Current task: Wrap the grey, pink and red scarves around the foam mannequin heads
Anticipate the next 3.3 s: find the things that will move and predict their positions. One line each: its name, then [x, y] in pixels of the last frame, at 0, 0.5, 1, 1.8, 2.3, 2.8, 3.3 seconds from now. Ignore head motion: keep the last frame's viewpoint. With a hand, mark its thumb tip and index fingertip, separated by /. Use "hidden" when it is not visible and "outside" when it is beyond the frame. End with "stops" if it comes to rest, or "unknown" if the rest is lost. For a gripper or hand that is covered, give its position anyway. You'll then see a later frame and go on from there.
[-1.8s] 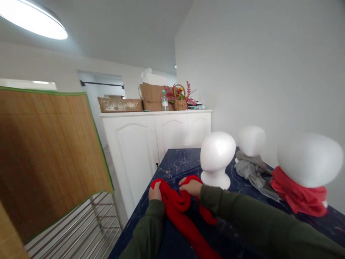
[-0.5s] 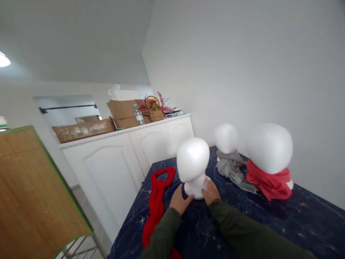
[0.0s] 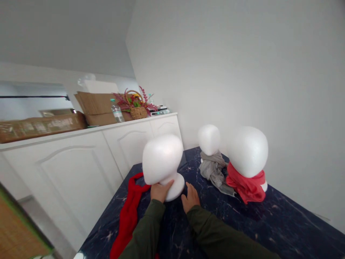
white foam mannequin head: [163, 165] [89, 191] [108, 181] stops
left hand: [170, 180]/[162, 178] [113, 200]/[91, 218] [124, 193]/[108, 204] [124, 191]/[109, 198] [127, 192]/[110, 200] [125, 209]/[104, 203] [156, 232]/[158, 221]
right hand: [184, 197]/[186, 184] [185, 197]/[186, 184] [184, 197]/[186, 185] [183, 198]/[185, 185] [183, 199]/[185, 186] [206, 195]/[203, 191] unknown

